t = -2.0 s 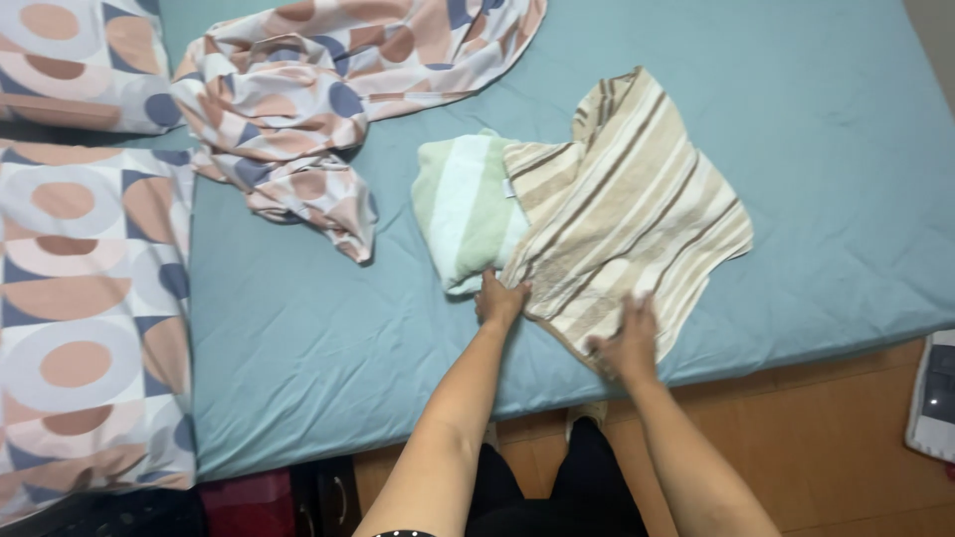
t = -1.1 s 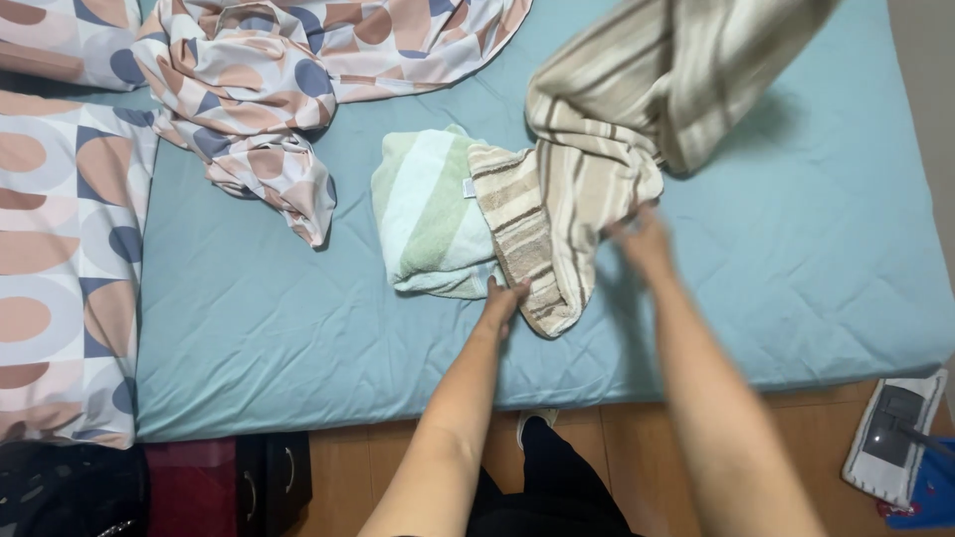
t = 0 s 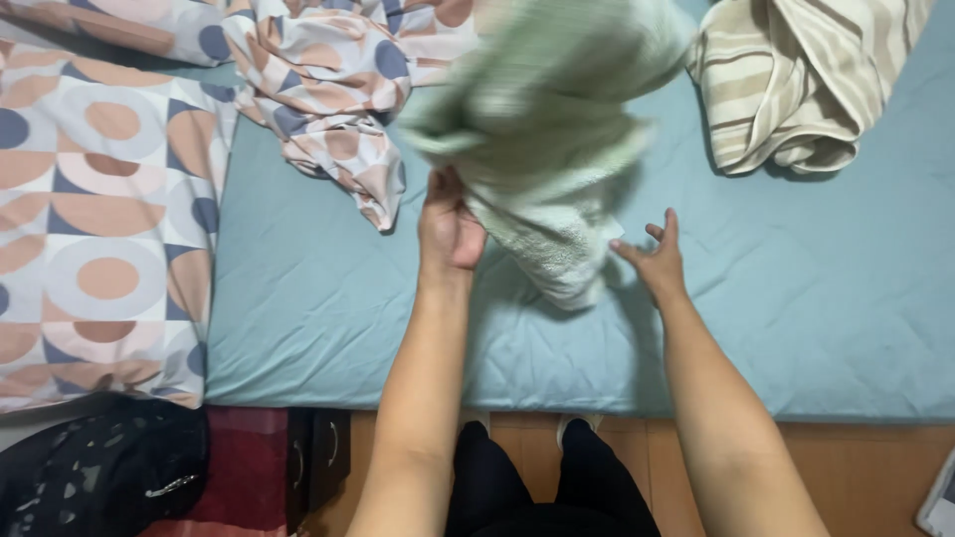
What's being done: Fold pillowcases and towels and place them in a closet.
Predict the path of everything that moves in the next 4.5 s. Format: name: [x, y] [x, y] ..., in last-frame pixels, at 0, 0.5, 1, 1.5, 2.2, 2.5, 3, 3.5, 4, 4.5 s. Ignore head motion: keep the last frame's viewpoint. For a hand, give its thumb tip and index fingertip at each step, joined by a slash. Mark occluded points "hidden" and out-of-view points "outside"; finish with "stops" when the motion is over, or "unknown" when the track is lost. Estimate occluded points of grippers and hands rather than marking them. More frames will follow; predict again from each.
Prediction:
green and white striped towel: [537, 134] [493, 246] [488, 242] [479, 242] [474, 242] [474, 234] [480, 198] [573, 215] [589, 246] [592, 237]
left hand: [454, 180]/[446, 156] [446, 308]/[418, 304] [527, 356]/[518, 289] [395, 291]/[379, 286] [422, 320]/[417, 278] [431, 303]/[437, 273] [518, 379]/[545, 349] [463, 255]/[447, 230] [537, 358]/[538, 355] [537, 250]/[528, 234]
right hand: [607, 249]/[669, 207] [577, 313]/[580, 296] [537, 425]/[529, 417] [543, 385]/[535, 375] [558, 256]/[566, 266] [557, 250]/[568, 264] [635, 24]/[635, 0] [611, 286]/[659, 280] [669, 330]/[662, 328] [666, 327]/[661, 328]

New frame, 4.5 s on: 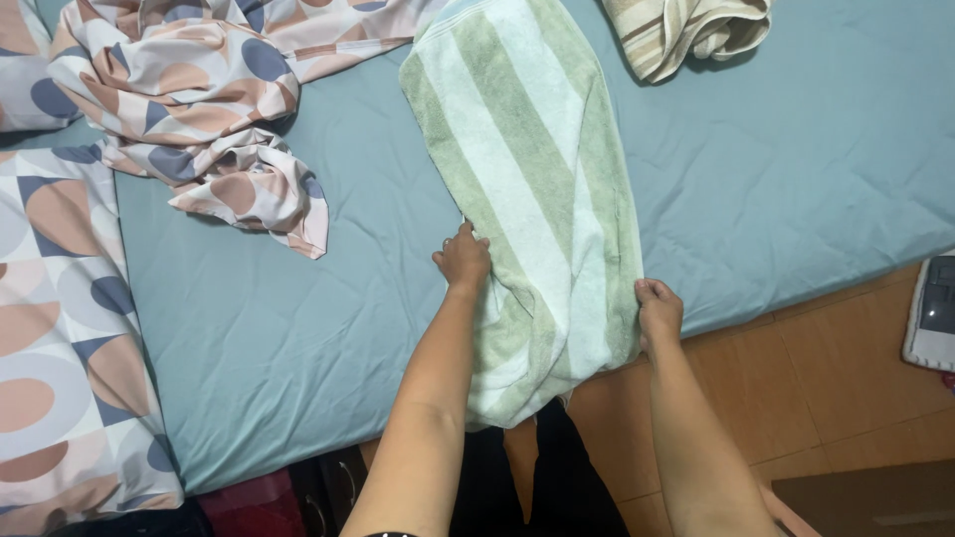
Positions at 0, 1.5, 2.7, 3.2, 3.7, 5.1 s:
green and white striped towel: [537, 209] [370, 306] [454, 260] [465, 270] outside [442, 299]
left hand: [485, 243]/[470, 228] [246, 380]/[255, 380] [350, 343]/[351, 356] [291, 241]/[308, 239] outside [378, 277]/[408, 267]
right hand: [638, 281]/[632, 282] [509, 327]/[469, 326] [510, 368]/[531, 344] [618, 110]/[590, 114] unknown

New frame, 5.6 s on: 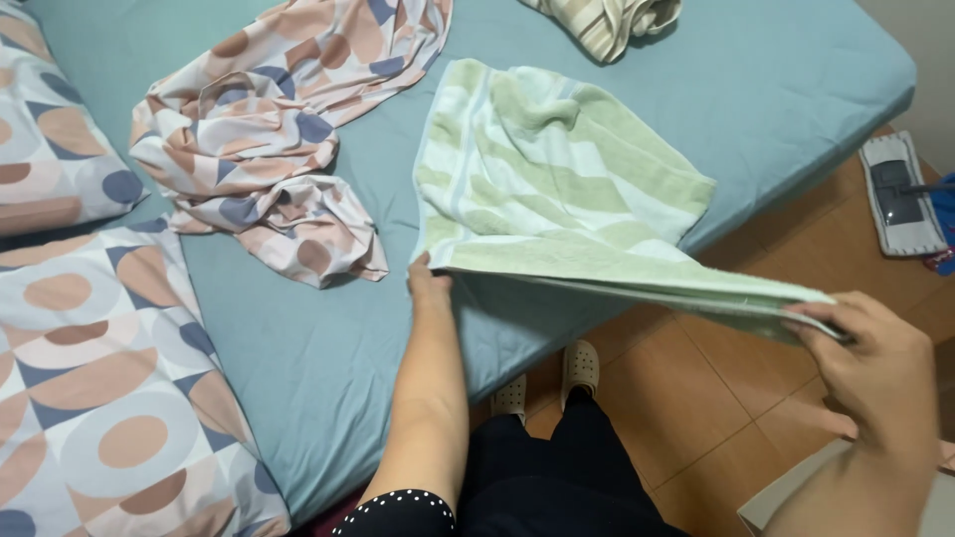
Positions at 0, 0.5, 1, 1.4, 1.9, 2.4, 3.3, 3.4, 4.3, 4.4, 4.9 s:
green and white striped towel: [560, 194] [572, 186] [581, 177] [594, 165] [590, 166] [588, 165] [594, 174] [583, 177] outside [701, 13] [517, 176]
left hand: [427, 247]/[432, 242] [429, 242]/[420, 232] [497, 196]/[491, 200] [544, 201]/[535, 207] [522, 223]/[526, 207] [517, 214]/[516, 202] [442, 174]/[435, 171] [415, 175]/[406, 172] outside outside [344, 257]/[335, 254]
right hand: [782, 324]/[783, 304] [798, 266]/[796, 252] [646, 262]/[648, 238] [550, 239]/[554, 208] [542, 206]/[539, 194] [532, 212]/[530, 206] [570, 269]/[582, 261] [584, 273]/[594, 266] unknown

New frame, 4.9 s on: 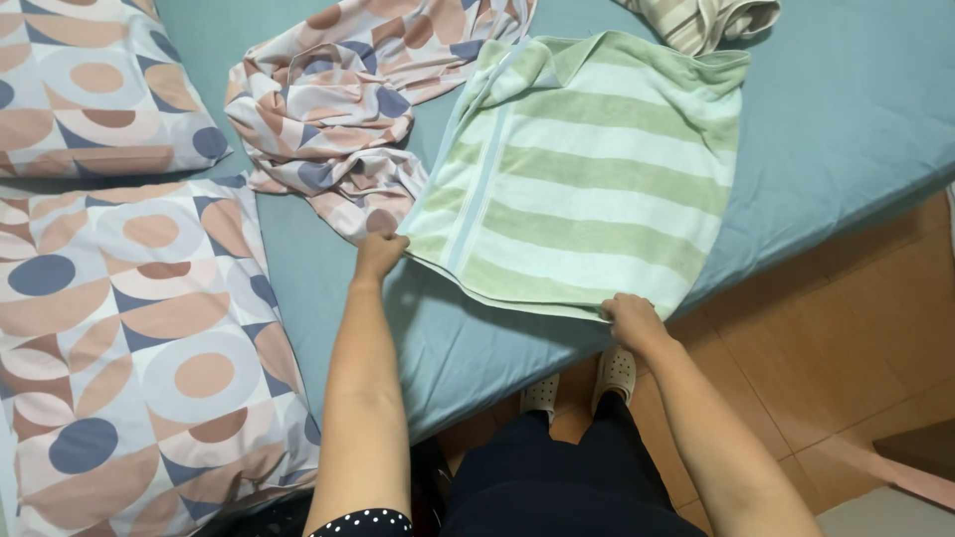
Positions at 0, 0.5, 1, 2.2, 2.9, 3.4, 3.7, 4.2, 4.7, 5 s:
green and white striped towel: [589, 179] [547, 185] [552, 192] [583, 216] [558, 197] [602, 231] [616, 203] [634, 190] [633, 180] [621, 176]
left hand: [407, 241]/[399, 237] [367, 242]/[366, 238] [554, 341]/[534, 314] [626, 390]/[607, 394] [687, 254]/[676, 235] [707, 282]/[706, 284] [652, 139]/[648, 132] [601, 82]/[595, 76] [597, 67]/[585, 62] [635, 68]/[619, 50]
right hand: [621, 321]/[610, 318] [565, 346]/[547, 338] [632, 301]/[640, 284] [681, 296]/[687, 292] [715, 145]/[717, 113] [823, 182]/[818, 184] [741, 177]/[751, 160] [731, 160]/[744, 144] [734, 140]/[744, 152] [731, 144]/[746, 134]

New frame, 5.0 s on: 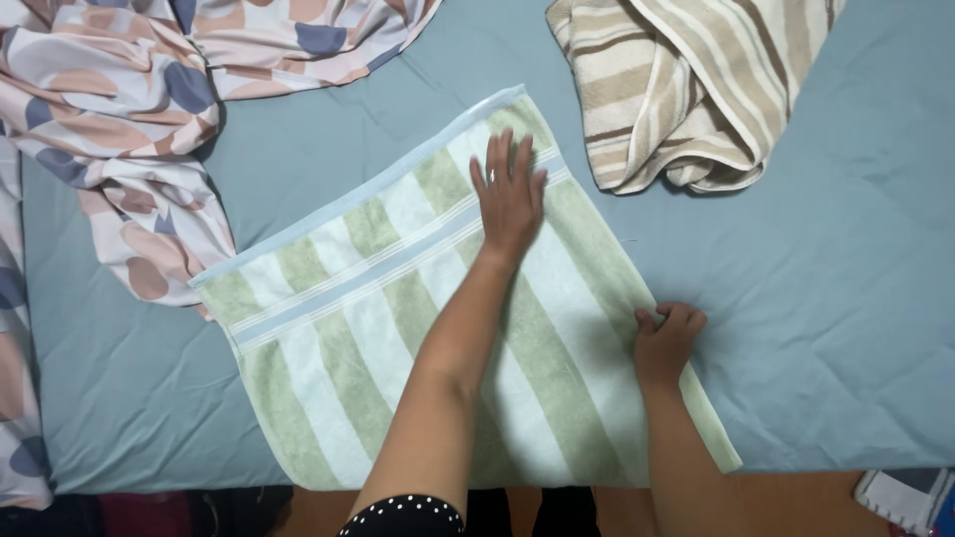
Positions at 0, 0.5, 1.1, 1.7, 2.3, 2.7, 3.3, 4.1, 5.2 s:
green and white striped towel: [463, 313] [462, 315] [472, 332] [464, 335] [483, 329] [499, 333] [475, 351] [417, 375] [450, 354]
left hand: [540, 171]/[525, 135] [377, 195]/[367, 182] [343, 217]/[341, 207] [349, 266]/[324, 239] [281, 398]/[265, 387] [297, 372]/[279, 368] [265, 320]/[255, 315] [246, 336]/[258, 304] [254, 421]/[254, 404]
right hand: [638, 313]/[660, 311] [581, 336]/[596, 322] [493, 388]/[513, 346] [452, 393]/[471, 348] [470, 476]/[469, 441] [437, 506]/[438, 481] [403, 477]/[408, 471] [362, 422]/[406, 411] [462, 464]/[466, 477]

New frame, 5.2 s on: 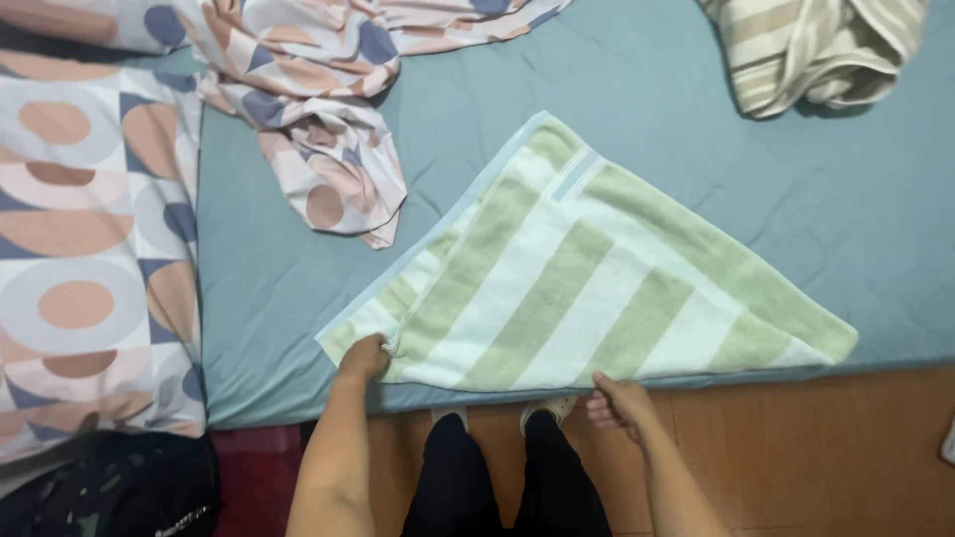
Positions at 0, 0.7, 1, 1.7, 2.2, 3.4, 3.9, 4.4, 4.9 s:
green and white striped towel: [575, 283] [565, 271] [566, 278] [567, 270] [589, 265] [584, 270] [515, 238] [517, 210] [521, 212]
crumpled pink and blue patterned sheet: [306, 72] [302, 48] [308, 4] [407, 71] [407, 71] [407, 71] [407, 71] [407, 71] hidden
left hand: [389, 356]/[385, 344] [341, 107]/[315, 118] [474, 18]/[475, 15] [515, 210]/[503, 190] [533, 187]/[513, 174] [453, 290]/[421, 267] [369, 316]/[356, 302] [367, 297]/[341, 290] [360, 318]/[355, 303]
right hand: [598, 373]/[599, 389] [540, 301]/[581, 262] [545, 301]/[587, 262] [681, 323]/[713, 298] [725, 304]/[757, 286] [620, 220]/[658, 179] [503, 154]/[517, 118] [639, 225]/[681, 199] [676, 227]/[725, 224]

